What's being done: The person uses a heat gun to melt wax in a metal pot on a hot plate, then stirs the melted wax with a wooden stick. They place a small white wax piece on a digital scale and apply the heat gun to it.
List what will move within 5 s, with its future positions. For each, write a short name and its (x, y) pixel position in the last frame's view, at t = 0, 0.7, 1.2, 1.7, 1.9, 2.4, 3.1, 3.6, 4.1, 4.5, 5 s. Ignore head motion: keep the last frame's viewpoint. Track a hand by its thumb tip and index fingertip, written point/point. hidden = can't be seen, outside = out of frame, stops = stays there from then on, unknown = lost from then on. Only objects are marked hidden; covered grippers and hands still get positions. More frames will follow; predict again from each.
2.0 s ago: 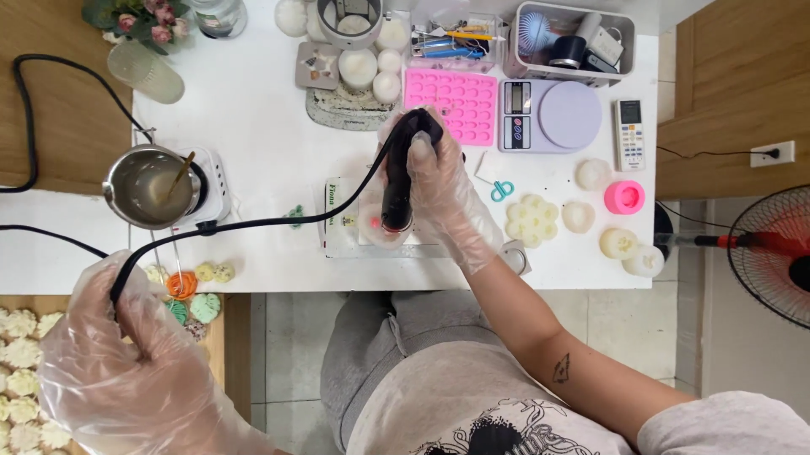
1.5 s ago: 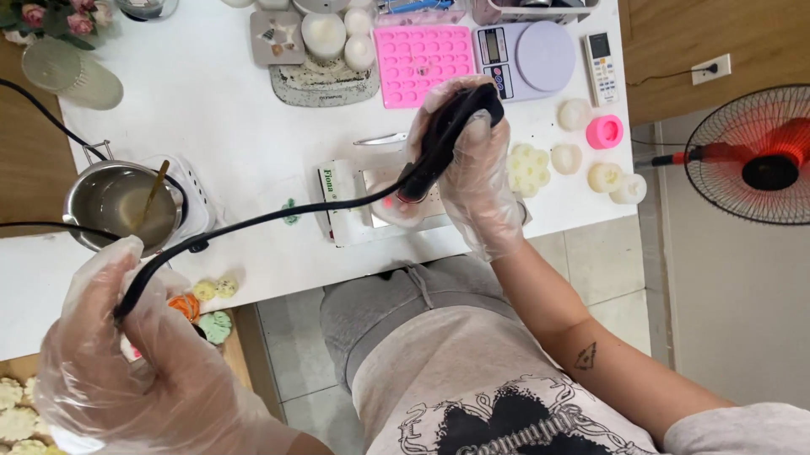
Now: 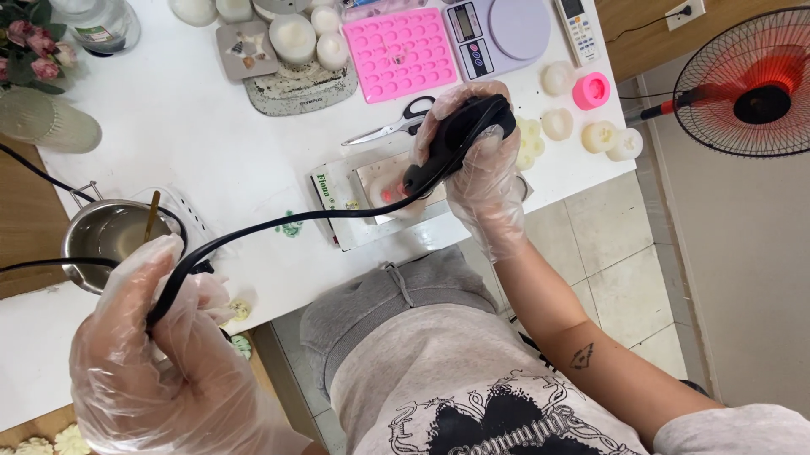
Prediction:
right hand: (497, 140)/(463, 99) (490, 143)/(461, 94) (484, 146)/(454, 97) (491, 146)/(456, 99) (500, 143)/(470, 96) (506, 148)/(472, 101) (495, 148)/(462, 100) (502, 155)/(470, 113) (498, 155)/(461, 107) (496, 132)/(468, 90) (513, 150)/(472, 106)

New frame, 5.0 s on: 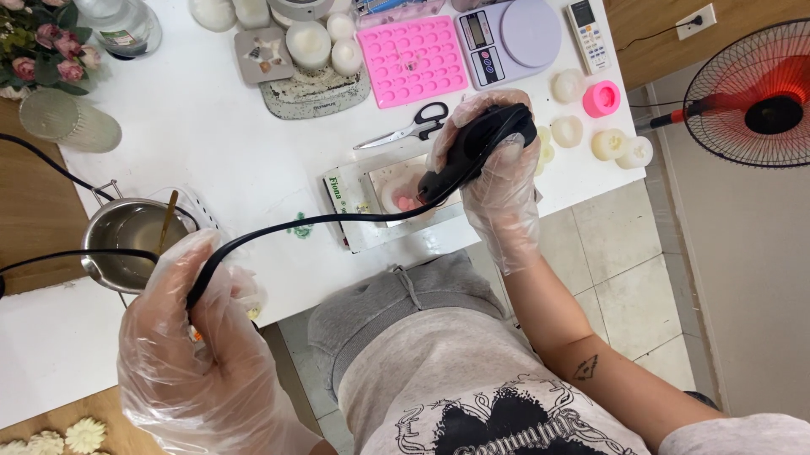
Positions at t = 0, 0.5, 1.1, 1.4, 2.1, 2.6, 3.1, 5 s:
black corded heat gun: (475, 149) (457, 151) (470, 154) (457, 154) (467, 156) (467, 151) (465, 158) (470, 142)
left hand: (200, 290)/(207, 259) (201, 294)/(207, 267) (206, 285)/(210, 256) (208, 281)/(210, 253) (215, 277)/(213, 253) (212, 288)/(216, 258) (216, 286)/(212, 256) unknown

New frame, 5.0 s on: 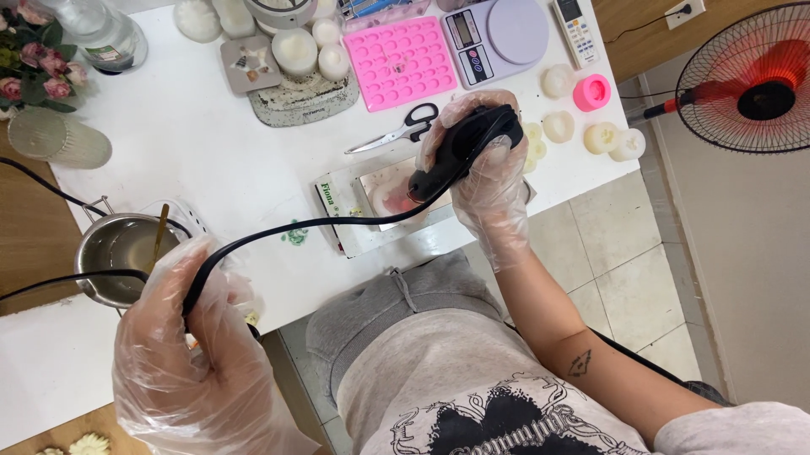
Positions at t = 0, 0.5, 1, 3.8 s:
black corded heat gun: (463, 148) (451, 163) (463, 160) (473, 152)
right hand: (506, 158)/(471, 105) (497, 160)/(457, 132) (499, 172)/(468, 123) (523, 160)/(495, 112)

